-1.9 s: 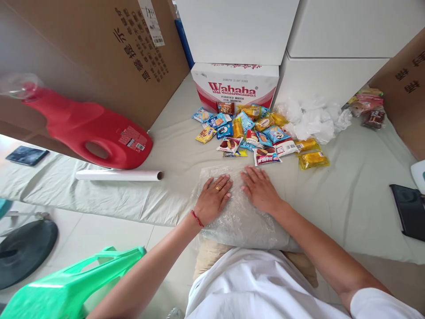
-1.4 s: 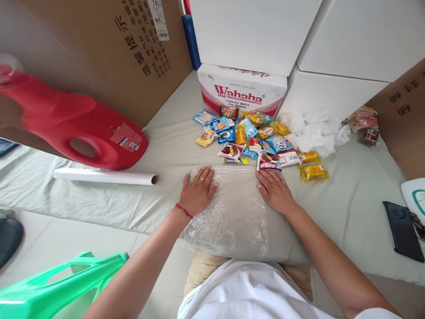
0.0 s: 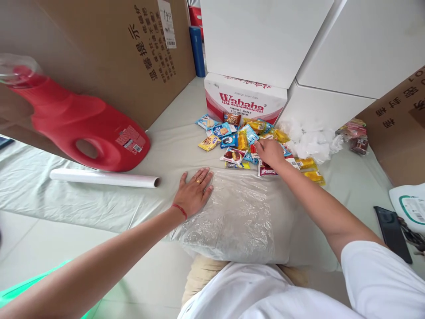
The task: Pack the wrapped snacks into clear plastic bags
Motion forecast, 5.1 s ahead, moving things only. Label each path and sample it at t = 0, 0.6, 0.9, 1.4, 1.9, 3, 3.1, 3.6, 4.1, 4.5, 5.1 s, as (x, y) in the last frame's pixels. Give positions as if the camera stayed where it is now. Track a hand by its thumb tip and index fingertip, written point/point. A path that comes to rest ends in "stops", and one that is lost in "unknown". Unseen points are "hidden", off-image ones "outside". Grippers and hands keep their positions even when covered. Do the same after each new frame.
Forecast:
blue snack packet: (229, 141) (227, 141) (251, 137) (226, 206) (222, 207) (221, 207) (221, 207) (217, 210) stops
orange-brown snack packet: (232, 118) (232, 118) (232, 118) (232, 118) (232, 118) (222, 178) (221, 198) (225, 213) (225, 206) stops
right hand: (254, 143)/(258, 150) (230, 143)/(231, 135) (246, 145)/(245, 137) (232, 216)/(221, 201) (228, 213)/(220, 200) (230, 180)/(225, 174) (229, 202)/(223, 196) (223, 223)/(220, 202) (222, 216)/(224, 195) (265, 253)/(257, 243) (266, 257)/(263, 245)

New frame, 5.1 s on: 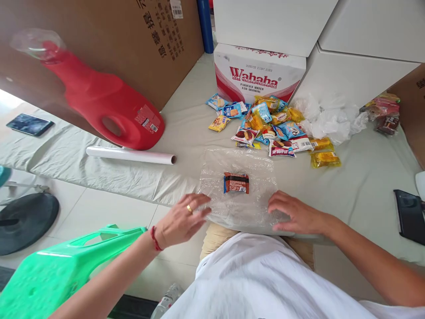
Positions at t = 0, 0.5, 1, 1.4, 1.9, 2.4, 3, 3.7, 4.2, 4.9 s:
clear plastic bag: (238, 190) (240, 190) (239, 189) (238, 184) (241, 181) (241, 181) (238, 180) (234, 179) (233, 181) (235, 183)
left hand: (204, 215)/(212, 211) (205, 212)/(211, 213) (208, 213)/(211, 201) (203, 190)/(203, 192) (212, 168)/(209, 171) (212, 166)/(211, 169) (220, 170)/(210, 156) (223, 172)/(221, 166) (215, 174)/(214, 171) (215, 178)/(211, 179)
right hand: (274, 226)/(271, 216) (274, 212)/(273, 214) (271, 219)/(269, 221) (277, 199)/(275, 200) (274, 174)/(275, 177) (246, 169)/(246, 164) (226, 154)/(227, 160) (226, 158)/(216, 161) (226, 189)/(216, 185) (226, 194)/(216, 186)

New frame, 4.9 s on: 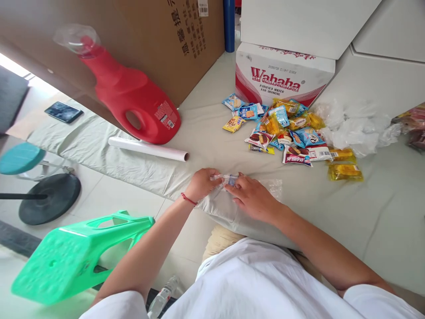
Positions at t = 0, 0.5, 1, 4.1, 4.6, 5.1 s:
clear plastic bag: (244, 187) (251, 186) (249, 187) hidden outside outside
blue snack packet: (232, 180) (233, 180) (233, 181) hidden outside outside
clear plastic bag: hidden hidden hidden hidden (358, 136) (349, 136)
left hand: (225, 180)/(220, 180) (239, 181)/(242, 189) (243, 183)/(233, 174) unknown
right hand: (235, 198)/(226, 188) (243, 201)/(233, 190) (264, 185)/(261, 172) unknown

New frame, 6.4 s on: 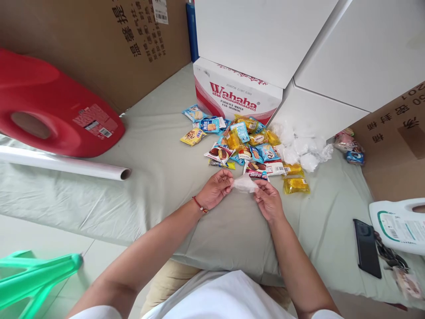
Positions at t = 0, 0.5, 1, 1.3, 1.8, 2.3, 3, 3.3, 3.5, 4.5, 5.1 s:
clear plastic bag: (244, 184) (247, 187) (244, 200) (245, 196) (241, 206) (233, 209) (232, 212) (226, 217) (223, 219) (227, 209) (235, 209)
left hand: (237, 181)/(232, 179) (243, 189)/(239, 184) (237, 182)/(235, 179) (234, 186)/(230, 191) (224, 193)/(221, 197) (224, 194)/(220, 198) (206, 193)/(202, 196) (203, 192)/(204, 194) (210, 202)/(214, 200) (187, 200)/(192, 216) (210, 203)/(206, 211)
right hand: (254, 189)/(254, 184) (261, 186)/(262, 188) (257, 194)/(249, 193) (250, 191)/(250, 195) (261, 200)/(262, 200) (234, 193)/(234, 194) (273, 214)/(276, 215) (286, 240)/(278, 230) (265, 198)/(261, 192) (250, 200)/(251, 202) (267, 198)/(270, 200)

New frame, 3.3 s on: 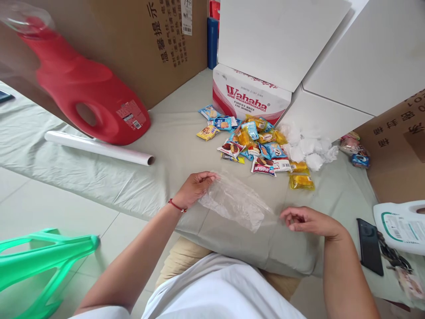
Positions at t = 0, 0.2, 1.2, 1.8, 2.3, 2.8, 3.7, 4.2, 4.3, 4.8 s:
clear plastic bag: (236, 201) (235, 201) (238, 193) (245, 196) (230, 195) (236, 192) (231, 198) (230, 204) (230, 207) (231, 203)
left hand: (218, 178)/(218, 181) (225, 185)/(226, 185) (205, 182)/(207, 198) (223, 187)/(219, 196) (193, 184)/(194, 180) (229, 183)/(232, 174) (218, 188)/(220, 173) (208, 188)/(210, 172) stops
right hand: (290, 225)/(282, 219) (272, 187)/(268, 183) (259, 185)/(259, 189) (274, 187)/(276, 190) (264, 193)/(265, 196) (257, 211)/(263, 190) (244, 201)/(246, 184) (247, 176)/(243, 166) (234, 163)/(230, 152) (247, 154)/(244, 147)

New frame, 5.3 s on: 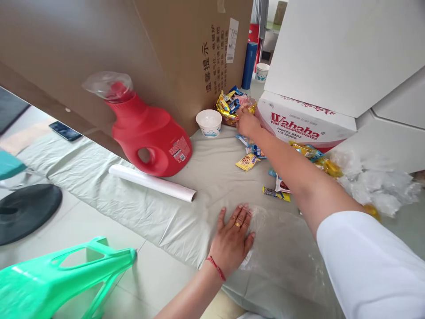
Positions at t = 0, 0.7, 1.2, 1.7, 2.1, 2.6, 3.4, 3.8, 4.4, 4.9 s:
clear plastic bag: (282, 248) (284, 253) (281, 247) (282, 251) (281, 245) (277, 241) (275, 241) (281, 252) (282, 257) (280, 254)
translucent pink bowl: (235, 112) (227, 127) (247, 157) (294, 162) outside outside outside outside outside outside
bunch of assorted wrapped snacks: (234, 103) (225, 119) (251, 146) (290, 170) (287, 160) stops
white and orange snack packet: hidden hidden hidden hidden (274, 183) (274, 183) (274, 183) (274, 183) (268, 178) (268, 190)
dark brown chocolate packet: hidden hidden hidden hidden (284, 163) (284, 163) (284, 163) (284, 163) (284, 163) (260, 173)
right hand: (236, 122)/(238, 114) (236, 140)/(234, 138) (265, 172)/(267, 167) (318, 177)/(323, 183) outside outside outside outside (276, 188)/(273, 186) (278, 175)/(272, 169)

